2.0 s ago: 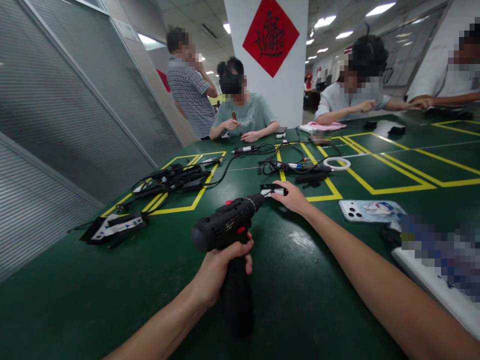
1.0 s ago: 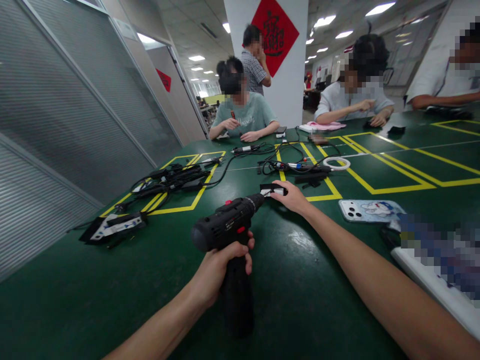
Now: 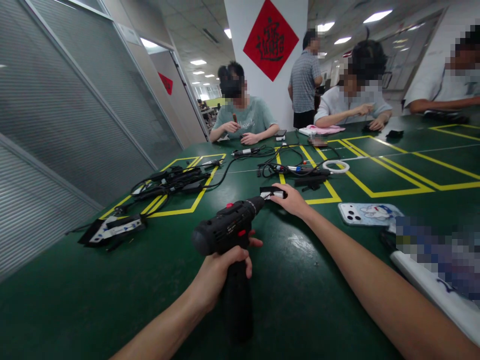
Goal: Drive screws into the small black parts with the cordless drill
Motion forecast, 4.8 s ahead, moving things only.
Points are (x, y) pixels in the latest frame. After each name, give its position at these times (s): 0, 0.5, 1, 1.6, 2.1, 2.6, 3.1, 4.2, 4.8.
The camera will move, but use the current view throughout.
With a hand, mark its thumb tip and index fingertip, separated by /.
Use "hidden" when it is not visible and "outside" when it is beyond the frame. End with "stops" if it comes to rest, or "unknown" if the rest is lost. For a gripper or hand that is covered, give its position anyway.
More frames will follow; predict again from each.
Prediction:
left hand: (248, 250)/(255, 234) (250, 249)/(257, 241) (251, 244)/(256, 243) stops

